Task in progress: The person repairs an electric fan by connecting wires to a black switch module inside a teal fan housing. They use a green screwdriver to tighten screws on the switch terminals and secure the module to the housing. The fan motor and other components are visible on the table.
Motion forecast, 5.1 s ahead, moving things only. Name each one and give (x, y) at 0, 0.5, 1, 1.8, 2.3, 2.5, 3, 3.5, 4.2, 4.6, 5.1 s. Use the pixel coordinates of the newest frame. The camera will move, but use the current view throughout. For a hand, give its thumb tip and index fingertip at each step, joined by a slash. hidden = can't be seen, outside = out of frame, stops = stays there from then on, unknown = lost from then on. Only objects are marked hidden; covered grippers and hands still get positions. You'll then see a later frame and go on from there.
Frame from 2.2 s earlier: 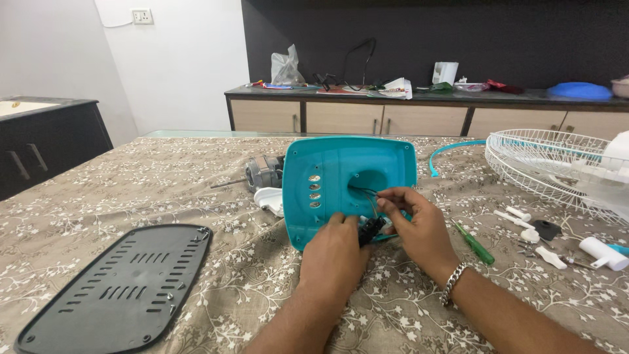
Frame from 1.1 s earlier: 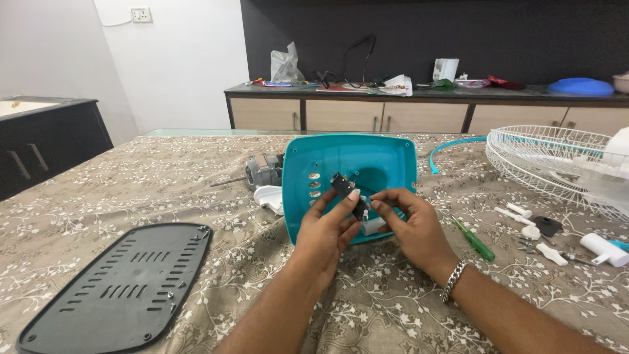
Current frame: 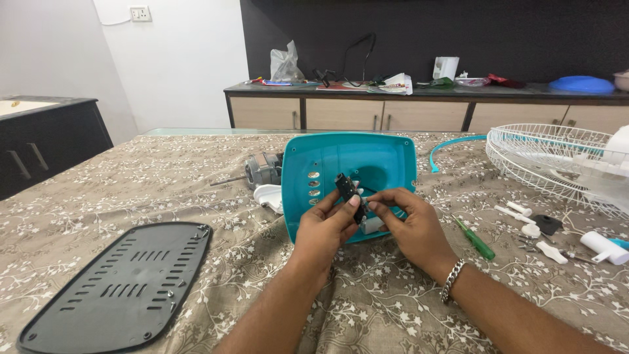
left hand: (355, 199)/(354, 190) (353, 200)/(351, 191) (354, 200)/(350, 192) (355, 205)/(341, 194) (356, 207)/(335, 194) (356, 205)/(337, 191) (354, 205)/(340, 187) (357, 208)/(344, 189) (358, 207)/(344, 189) (358, 207)/(340, 191) (355, 204)/(333, 187)
right hand: (375, 206)/(370, 202) (374, 208)/(369, 203) (372, 209)/(366, 204) (372, 211)/(367, 205) (368, 215)/(364, 208) stops

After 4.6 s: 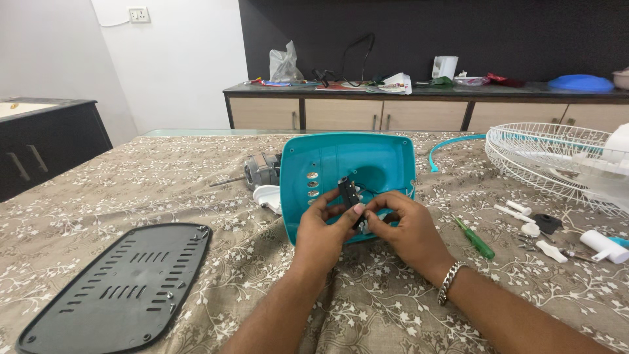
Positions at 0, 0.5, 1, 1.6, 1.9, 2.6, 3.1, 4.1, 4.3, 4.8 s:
teal fan housing: (347, 187) (347, 187) (347, 187) (353, 187) (362, 190) stops
black switch module: (352, 202) (349, 198) (365, 200) (339, 196) (340, 191) (337, 194) stops
thin black wire: (371, 192) (367, 191) hidden hidden hidden hidden (351, 208) stops
left hand: (358, 208)/(340, 192) (355, 205)/(333, 188) (371, 215)/(350, 190) (299, 180)/(299, 173) (311, 187)/(311, 176) (316, 189)/(313, 175) (336, 203)/(322, 188) stops
right hand: (369, 217)/(370, 211) (367, 217)/(369, 207) (371, 199)/(369, 181) (345, 195)/(347, 177) (341, 191)/(346, 172) (339, 194)/(343, 173) (347, 181)/(349, 180) (342, 177)/(341, 167) (341, 182)/(342, 169) (344, 177)/(340, 167)

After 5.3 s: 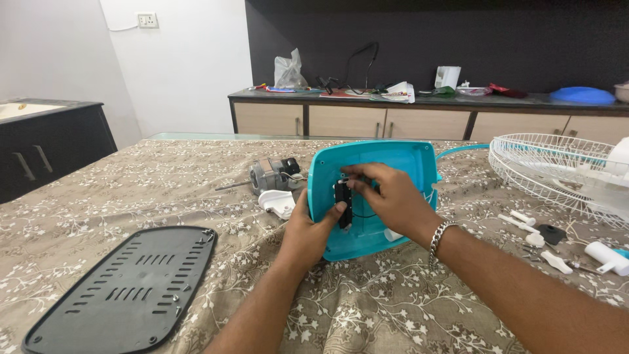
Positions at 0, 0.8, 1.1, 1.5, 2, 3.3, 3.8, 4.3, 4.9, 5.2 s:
left hand: (343, 205)/(330, 187) (342, 205)/(328, 190) (335, 200)/(328, 191) (339, 200)/(325, 187) (338, 199)/(329, 196) (268, 165)/(260, 175) (179, 288)/(169, 289) (165, 276)/(163, 284) (172, 292)/(162, 299) (171, 292)/(164, 292)
right hand: (352, 185)/(345, 171) (353, 179)/(350, 174) (352, 179)/(348, 173) (351, 177)/(349, 173) (351, 178)/(349, 174) (356, 241)/(357, 238) (355, 244)/(356, 240) (355, 244)/(356, 242) stops

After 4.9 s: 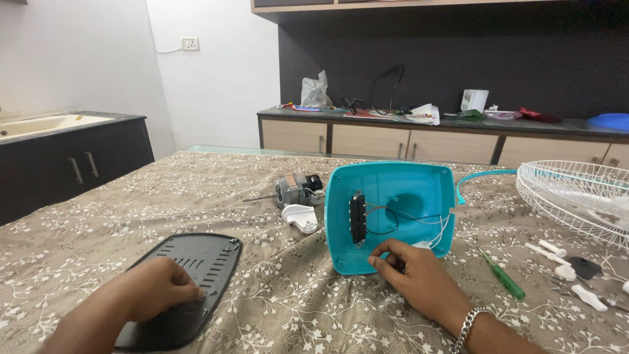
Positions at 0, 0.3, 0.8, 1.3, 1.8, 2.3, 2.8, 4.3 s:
black switch module: (357, 218) (357, 218) (357, 218) (357, 218) (357, 218) (370, 219) (358, 221) (356, 223)
small metal screw: hidden hidden (203, 294) (289, 268) (392, 237) (385, 238) hidden (356, 199)
left hand: (201, 295)/(191, 301) (200, 295)/(193, 295) (197, 296)/(194, 294) (307, 226)/(303, 220) (388, 240)/(388, 229) (364, 208)/(319, 174) (363, 210)/(348, 198) (355, 207)/(346, 196)
right hand: (376, 262)/(376, 261) (373, 265)/(375, 264) (373, 265)/(375, 264) (375, 251)/(367, 247) (398, 233)/(385, 233) (397, 235)/(398, 244) (392, 240)/(392, 245) (365, 199)/(358, 199)

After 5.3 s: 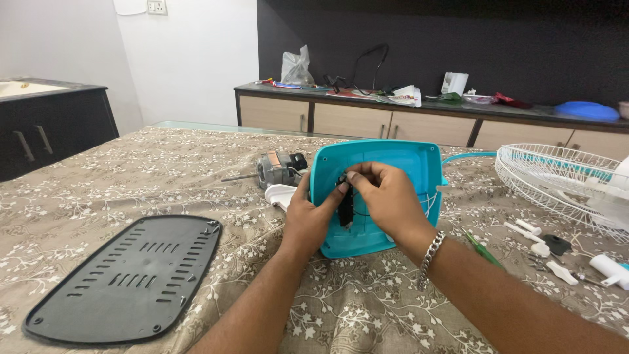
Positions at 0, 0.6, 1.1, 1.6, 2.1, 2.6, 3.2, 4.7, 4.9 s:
green screwdriver: (481, 250) (481, 250) (481, 250) (481, 250) (481, 250) (481, 250) (481, 250) (427, 156) (413, 160)
left hand: (344, 188)/(333, 175) (343, 186)/(333, 174) (345, 187)/(336, 176) (344, 186)/(334, 173) (345, 190)/(334, 174) (344, 191)/(334, 175) (344, 190)/(335, 175) (356, 184)/(346, 164) (358, 182)/(348, 168)
right hand: (352, 174)/(346, 177) (353, 174)/(348, 175) (351, 176)/(352, 174) (348, 183)/(350, 173) (347, 183)/(361, 182) (347, 180)/(357, 178) (342, 179)/(362, 186) (419, 159)/(415, 156) (403, 165)/(399, 159)

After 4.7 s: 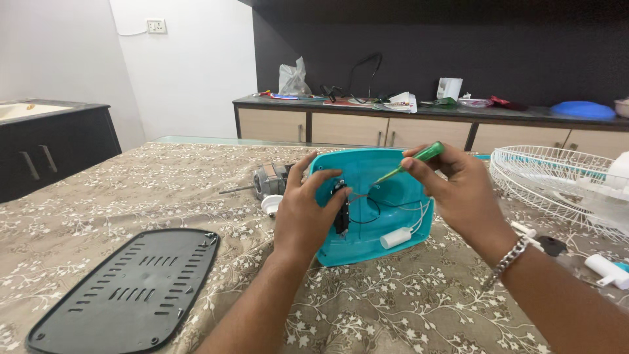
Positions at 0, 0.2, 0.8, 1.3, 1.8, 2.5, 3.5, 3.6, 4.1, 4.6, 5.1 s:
green screwdriver: (413, 162) (398, 168) (372, 195) (361, 190) (357, 193) (348, 196) (351, 194) (349, 194) (346, 193) (347, 194) (350, 197)
right hand: (407, 165)/(404, 162) (391, 172)/(388, 166) (360, 202)/(368, 190) (351, 200)/(350, 165) (368, 205)/(358, 167) (359, 203)/(344, 179) (368, 205)/(363, 174) (363, 206)/(355, 178) (362, 201)/(352, 173) (362, 202)/(357, 186) (364, 203)/(354, 176)

